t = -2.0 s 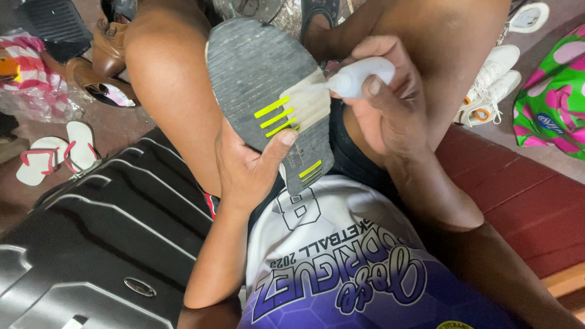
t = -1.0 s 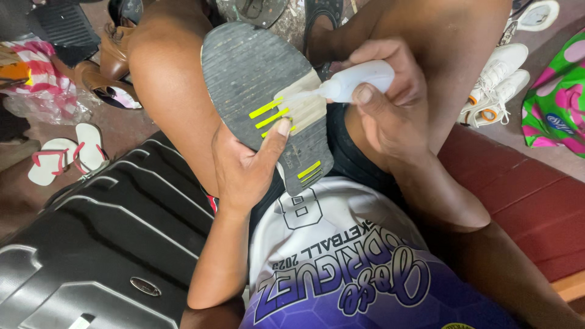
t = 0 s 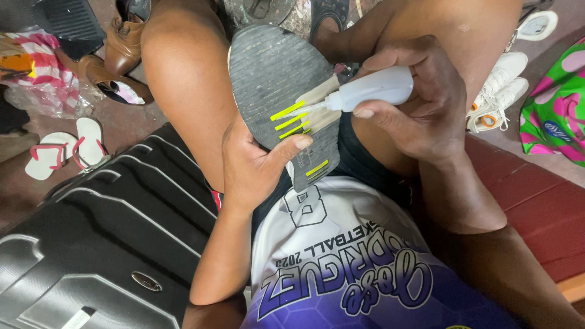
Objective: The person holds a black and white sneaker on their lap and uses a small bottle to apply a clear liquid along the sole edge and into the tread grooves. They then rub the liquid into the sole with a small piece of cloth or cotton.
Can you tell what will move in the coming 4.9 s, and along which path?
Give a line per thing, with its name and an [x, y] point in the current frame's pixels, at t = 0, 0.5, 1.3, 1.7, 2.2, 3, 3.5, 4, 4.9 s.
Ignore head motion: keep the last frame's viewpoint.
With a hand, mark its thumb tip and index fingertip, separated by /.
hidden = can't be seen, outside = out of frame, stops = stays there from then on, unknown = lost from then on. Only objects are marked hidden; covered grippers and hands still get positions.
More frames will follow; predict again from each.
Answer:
black and white sneaker with gray and neon yellow sole: [288, 102] [284, 102] [284, 101] [285, 104] [282, 105] [295, 120] [296, 121] [295, 119] [289, 123]
small translucent glue bottle: [373, 90] [402, 80] [414, 63] [399, 70] [393, 73] [383, 90] [373, 92] [366, 94] [360, 74]
left hand: [308, 136]/[287, 105] [301, 131]/[284, 103] [287, 124]/[270, 94] [288, 120]/[269, 90] [282, 114]/[268, 93] [246, 116]/[269, 83] [252, 109]/[270, 78] [252, 109]/[272, 81] [244, 102]/[247, 74]
right hand: [356, 109]/[382, 62] [390, 95]/[410, 51] [409, 80]/[419, 42] [400, 80]/[406, 54] [390, 82]/[397, 57] [356, 114]/[397, 71] [358, 108]/[401, 65] [338, 112]/[376, 73] [370, 77]/[363, 60]

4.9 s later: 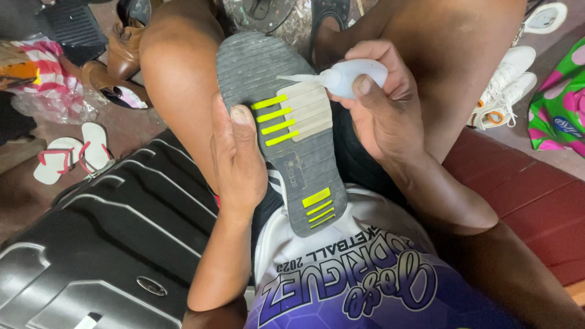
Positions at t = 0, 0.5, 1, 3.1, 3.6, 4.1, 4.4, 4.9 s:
black and white sneaker with gray and neon yellow sole: [283, 130] [282, 135] [278, 136] hidden hidden [236, 22] [250, 36] [293, 81]
small translucent glue bottle: [353, 78] [343, 85] [350, 90] outside outside stops
left hand: [237, 111]/[241, 82] [234, 106]/[243, 75] [239, 111]/[258, 90] unknown
right hand: [362, 81]/[355, 64] [352, 89]/[348, 71] [357, 94]/[354, 74] outside [381, 14]/[387, 10] [353, 13]/outside [374, 11]/outside [437, 16]/outside

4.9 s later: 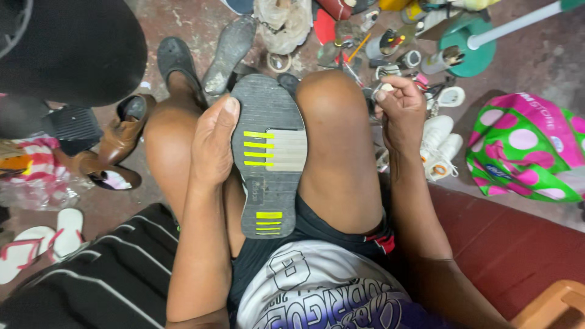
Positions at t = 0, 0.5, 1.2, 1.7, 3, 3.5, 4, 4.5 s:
black and white sneaker with gray and neon yellow sole: [269, 154] [281, 157] [287, 154] [285, 157] [282, 154] [288, 153] [292, 153] [294, 150]
small white and red piece of cloth: [387, 89] [326, 140] [354, 133] [317, 140] [303, 140] [299, 139] [293, 141] [318, 134]
left hand: [230, 102]/[253, 113] [256, 108]/[269, 124] [260, 104]/[276, 117] [259, 103]/[279, 114] [252, 101]/[279, 111] [259, 106]/[279, 111] [265, 103]/[283, 106] [259, 100]/[277, 117]
right hand: [375, 95]/[381, 81] [330, 146]/[335, 134] [361, 130]/[362, 125] [324, 142]/[323, 132] [313, 144]/[308, 136] [310, 143]/[307, 134] [300, 141]/[297, 131] [326, 134]/[337, 128]

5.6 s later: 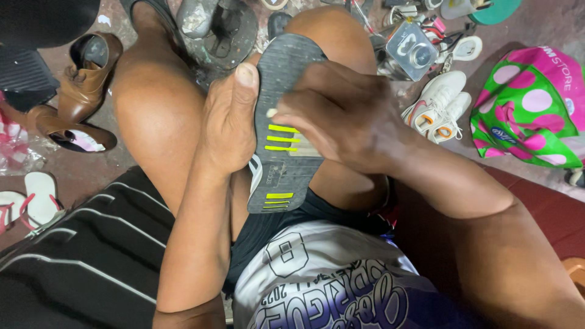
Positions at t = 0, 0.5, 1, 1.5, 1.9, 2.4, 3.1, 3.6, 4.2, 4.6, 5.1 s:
black and white sneaker with gray and neon yellow sole: [282, 128] [278, 133] [283, 128] [290, 127] [282, 124] [285, 126] [282, 125] [277, 128] [284, 129] [281, 128] [293, 134]
small white and red piece of cloth: [271, 112] [262, 114] [286, 120] [309, 125] [272, 108] [309, 82] [263, 121] [250, 124] [282, 154] [288, 144] [312, 72]
left hand: [240, 72]/[281, 74] [242, 66]/[274, 86] [242, 65]/[269, 92] [246, 60]/[268, 88] [242, 60]/[272, 76] [232, 65]/[269, 77] [234, 58]/[271, 76] [232, 61]/[268, 65] [233, 61]/[265, 57] [227, 63]/[264, 68] [247, 73]/[266, 89]
right hand: [279, 123]/[288, 106] [270, 121]/[280, 110] [288, 125]/[296, 112] [309, 125]/[321, 116] [280, 115]/[292, 106] [304, 86]/[315, 80] [280, 132]/[284, 121] [275, 135]/[274, 127] [288, 157]/[285, 144] [296, 145]/[292, 135] [315, 53]/[327, 54]

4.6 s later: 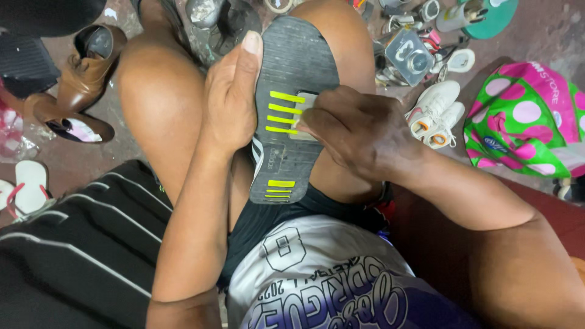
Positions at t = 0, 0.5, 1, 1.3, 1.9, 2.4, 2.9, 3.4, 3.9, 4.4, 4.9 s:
black and white sneaker with gray and neon yellow sole: [291, 110] [302, 116] [299, 114] [298, 112] [263, 99] [183, 78] [217, 69] [127, 56] outside outside outside
small white and red piece of cloth: [297, 125] [327, 53] [321, 48] [365, 64] [386, 114] hidden hidden hidden [251, 85] [246, 86] [240, 87]
left hand: [246, 39]/[277, 52] [264, 51]/[277, 73] [264, 51]/[273, 74] [261, 52]/[269, 76] [187, 25]/[228, 43] outside [99, 35]/outside [135, 48]/[147, 21] [91, 33]/[96, 19] [72, 11]/[88, 2] [46, 32]/[73, 12]
right hand: [305, 127]/[302, 116] [330, 35]/[342, 37] [324, 38]/[336, 39] [357, 57]/[364, 57] [405, 99]/[386, 103] [314, 133]/[263, 123] [306, 106]/[255, 101] [283, 23]/[250, 31] [244, 85]/[249, 69] [228, 61]/[233, 65] [236, 73]/[237, 69]

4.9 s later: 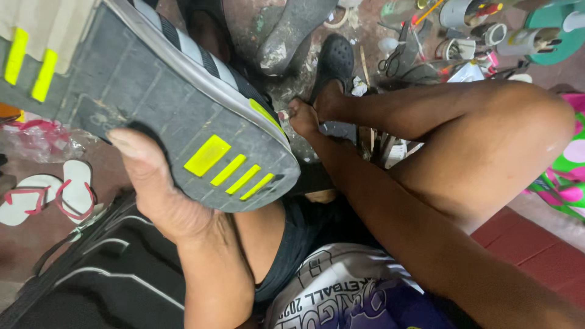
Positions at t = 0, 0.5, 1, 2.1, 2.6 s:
black and white sneaker with gray and neon yellow sole: [133, 91] [158, 95] [192, 122] [361, 144] [356, 140]
small white and red piece of cloth: [284, 115] hidden hidden [394, 250] [346, 237]
left hand: [121, 144]/[144, 100] [182, 155]/[184, 101] [202, 176]/[207, 87] [359, 156]/[361, 86] [358, 153]/[353, 83]
right hand: [281, 101]/[283, 96] [272, 101]/[273, 88] [297, 138]/[289, 125] [389, 242]/[399, 253] [371, 233]/[361, 244]

